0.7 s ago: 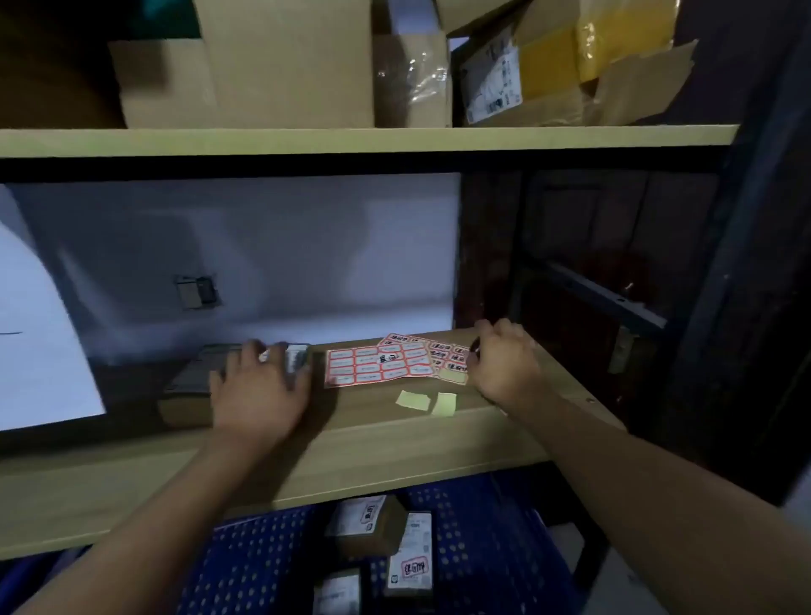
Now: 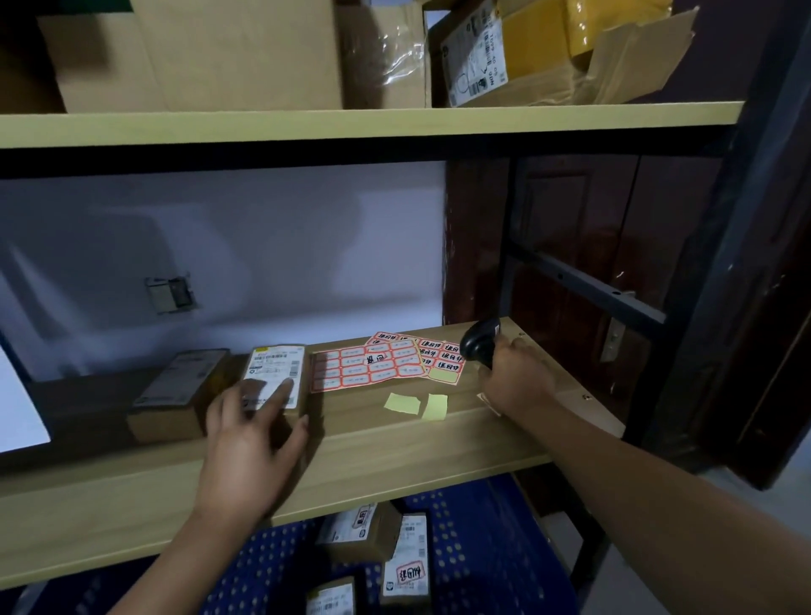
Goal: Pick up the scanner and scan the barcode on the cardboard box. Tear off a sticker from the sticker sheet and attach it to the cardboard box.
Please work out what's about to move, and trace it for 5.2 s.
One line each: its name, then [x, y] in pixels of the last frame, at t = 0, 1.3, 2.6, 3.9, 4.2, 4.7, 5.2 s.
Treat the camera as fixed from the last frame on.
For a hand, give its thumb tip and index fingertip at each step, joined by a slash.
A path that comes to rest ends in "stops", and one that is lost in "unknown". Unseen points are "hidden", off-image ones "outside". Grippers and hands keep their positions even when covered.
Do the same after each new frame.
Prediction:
small cardboard box with white shipping label: [275, 380] [292, 349] [309, 377] [261, 454] [263, 453] [277, 453] [275, 443]
black handheld barcode scanner: [485, 347] [339, 382] [458, 330] [480, 354] stops
red-bordered sticker sheet: [365, 365] [365, 365] [365, 365] [356, 365] [357, 363] [359, 349] [355, 375]
red-bordered sticker with black characters: [375, 359] [375, 359] [375, 359] [371, 358] [373, 354] [379, 345] [371, 323]
left hand: [301, 420]/[285, 387] [317, 416]/[307, 375] [335, 448]/[319, 397] [302, 523]/[274, 476] [308, 524]/[276, 469] [318, 523]/[289, 471] [315, 510]/[286, 457]
right hand: [484, 361]/[501, 336] [307, 384]/[312, 417] [460, 352]/[477, 330] [378, 355]/[372, 353] [382, 352]/[381, 351] [388, 349]/[391, 339] [382, 319]/[379, 320]

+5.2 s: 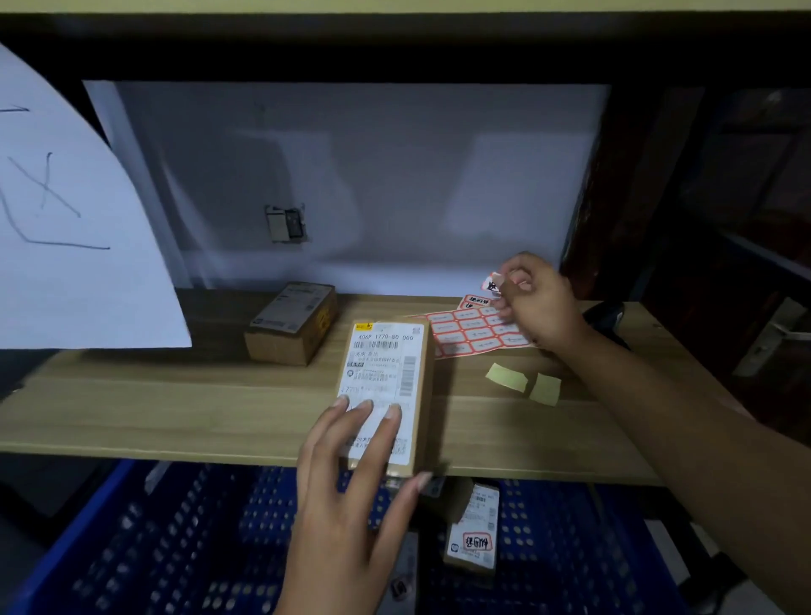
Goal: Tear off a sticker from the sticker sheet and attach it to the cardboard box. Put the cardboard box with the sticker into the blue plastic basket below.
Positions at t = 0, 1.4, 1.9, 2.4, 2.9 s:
small cardboard box with white shipping label: [387, 394] [372, 357] [392, 461] [431, 600] [415, 547]
red-bordered sticker with black characters: [493, 284] [346, 428] [368, 557] [421, 610] hidden
left hand: [420, 473]/[396, 411] [397, 437]/[344, 373] [394, 544]/[355, 468] outside/[407, 551] [403, 551]/[409, 530]
right hand: [501, 281]/[499, 282] [395, 391]/[429, 338] [409, 491]/[443, 386] [513, 505]/[513, 466] [664, 488]/[655, 458]

